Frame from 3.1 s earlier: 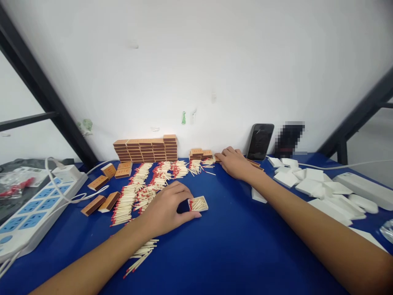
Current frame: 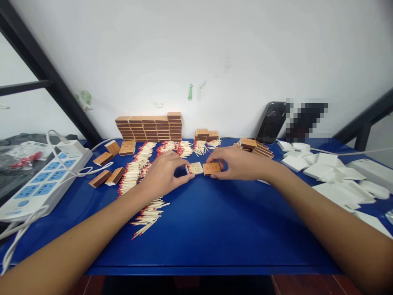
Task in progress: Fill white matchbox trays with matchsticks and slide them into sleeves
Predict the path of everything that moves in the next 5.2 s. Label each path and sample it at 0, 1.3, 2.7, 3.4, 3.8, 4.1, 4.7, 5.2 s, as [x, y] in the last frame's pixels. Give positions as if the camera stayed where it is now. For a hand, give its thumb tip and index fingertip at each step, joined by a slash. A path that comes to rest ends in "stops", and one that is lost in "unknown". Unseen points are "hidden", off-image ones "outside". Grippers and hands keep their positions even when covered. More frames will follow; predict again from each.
white matchbox tray full of matches: [195, 169] [195, 165] [192, 165] [196, 169] [195, 169] [195, 168] [194, 173] [190, 161]
orange matchbox sleeve: [212, 168] [211, 178] stops
red-tipped matchstick: hidden hidden [204, 156] [203, 154] [209, 155] [200, 167] hidden hidden
left hand: [193, 175]/[190, 167] [194, 173]/[189, 165] [190, 171]/[186, 167] [194, 176]/[191, 169] [194, 175]/[191, 168] [194, 176]/[191, 168] [196, 177]/[194, 171] [188, 165]/[185, 154]
right hand: [213, 175]/[209, 169] [199, 153]/[205, 153] [207, 156]/[210, 159] [202, 155]/[208, 158] [211, 155]/[215, 159] [203, 164]/[208, 168] [197, 169]/[203, 171] [212, 163]/[206, 164]

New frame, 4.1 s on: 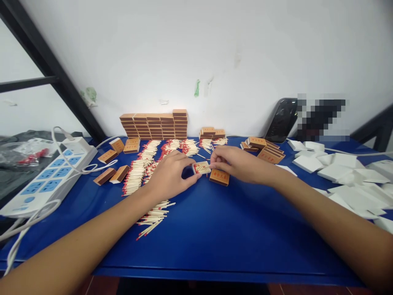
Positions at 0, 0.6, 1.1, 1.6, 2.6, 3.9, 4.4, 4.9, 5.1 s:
white matchbox tray full of matches: [201, 168] [200, 173] [195, 160] [196, 161] [202, 171] [202, 172] stops
left hand: [200, 175]/[197, 168] [202, 177]/[200, 171] [194, 165]/[191, 153] [194, 166]/[191, 153] [200, 178]/[202, 163] [201, 177]/[200, 172] stops
right hand: [210, 164]/[214, 168] [203, 168]/[209, 170] [218, 162]/[212, 164] [212, 169]/[211, 172] [205, 167]/[208, 169] [207, 168]/[206, 170] [206, 168]/[208, 171] [209, 167]/[212, 170] [206, 168]/[209, 171]

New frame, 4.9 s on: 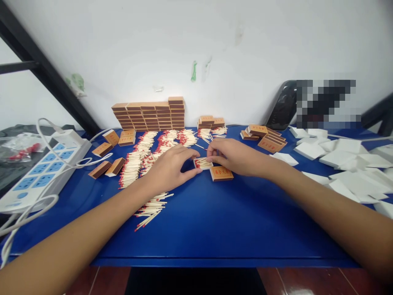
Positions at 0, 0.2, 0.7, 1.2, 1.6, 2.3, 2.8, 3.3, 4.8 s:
white matchbox tray full of matches: [203, 163] [202, 164] [203, 164] [201, 163] [195, 152] [197, 147] hidden hidden hidden
orange matchbox sleeve: [221, 174] [221, 174] [221, 174] [222, 172] [218, 152] [215, 144] [203, 163] [192, 123] [158, 98]
left hand: [200, 170]/[199, 159] [201, 169]/[199, 160] [201, 169]/[200, 164] [201, 170]/[197, 160] [195, 159]/[189, 153] [198, 155]/[193, 145] [206, 186]/[200, 155] [185, 145]/[184, 144] [148, 129]/[144, 134]
right hand: [208, 157]/[211, 160] [204, 158]/[207, 161] [203, 160]/[209, 162] [226, 187]/[222, 170] [216, 162]/[220, 152] [212, 156]/[211, 142] [202, 181]/[197, 164] [184, 131]/[192, 123] [252, 122]/[253, 128]

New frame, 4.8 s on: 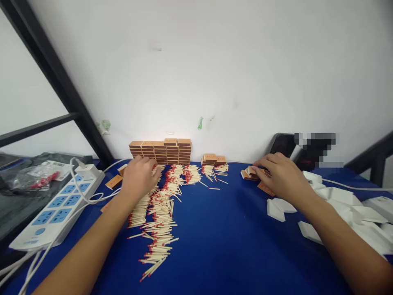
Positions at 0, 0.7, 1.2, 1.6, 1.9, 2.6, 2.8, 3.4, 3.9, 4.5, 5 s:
white matchbox tray: [275, 211] [276, 209] [240, 210] [209, 211] [210, 210] [207, 205] [207, 206] [208, 206] [206, 207] [210, 209] [207, 206]
red-tipped matchstick: hidden hidden hidden [220, 180] [221, 180] [207, 204] [208, 207] [208, 209] hidden hidden hidden
red-tipped matchstick: [214, 188] [214, 188] [214, 188] [214, 188] [214, 188] [214, 188] [213, 187] [224, 182] hidden hidden hidden
left hand: [160, 166]/[156, 169] [191, 186]/[190, 184] [207, 209]/[203, 192] [206, 221]/[202, 208] [206, 217]/[204, 208] [205, 212]/[201, 204] [205, 211]/[202, 203] [206, 212]/[202, 204] [206, 211]/[202, 204] [208, 214]/[205, 207] [205, 211]/[201, 204]
right hand: [253, 166]/[254, 170] [271, 204]/[284, 201] unknown

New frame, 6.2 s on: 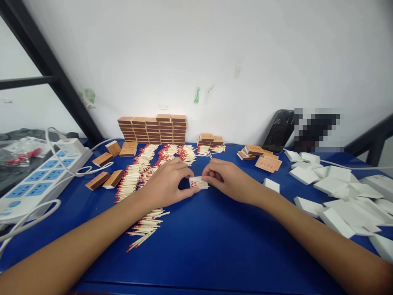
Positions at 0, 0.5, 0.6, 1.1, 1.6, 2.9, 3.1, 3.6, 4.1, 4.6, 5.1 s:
red-tipped matchstick: [210, 155] [209, 152] [209, 152] [216, 171] [218, 168] [208, 169] [201, 177] hidden hidden hidden hidden
right hand: [202, 177]/[204, 181] [208, 157]/[214, 159] [210, 156]/[215, 154] [221, 167]/[221, 170] [212, 170]/[217, 168] [214, 169]/[216, 173] [208, 177]/[207, 181] [209, 158]/[212, 159] [207, 160]/[210, 162] [207, 158]/[209, 160] [214, 162]/[216, 166]

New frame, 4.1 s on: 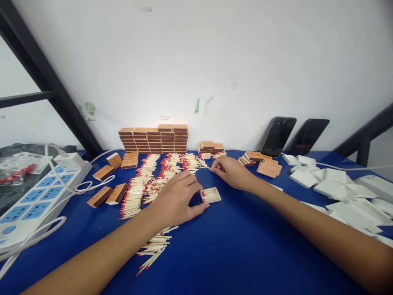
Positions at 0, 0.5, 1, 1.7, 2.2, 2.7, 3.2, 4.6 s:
white matchbox tray: [211, 195] [211, 196] [206, 190] [207, 191] [208, 192] [209, 191] [203, 189] [206, 189]
red-tipped matchstick: [207, 167] [206, 166] [212, 174] hidden hidden hidden hidden hidden
red-tipped matchstick: hidden hidden hidden hidden [212, 171] [210, 171] [203, 187] hidden
red-tipped matchstick: hidden hidden hidden hidden [211, 168] [210, 168] [210, 168] [217, 162]
left hand: [208, 204]/[203, 194] [209, 205]/[203, 195] [204, 196]/[198, 189] [205, 198]/[199, 189] [205, 198]/[199, 190] [206, 199]/[200, 191] [204, 194]/[197, 188] [204, 196]/[197, 188]
right hand: [211, 168]/[213, 171] [211, 167]/[212, 169] [219, 171]/[221, 175] [206, 163]/[207, 165] [218, 168]/[218, 171] [215, 171]/[217, 173] [210, 185]/[212, 188] [222, 161]/[222, 164]

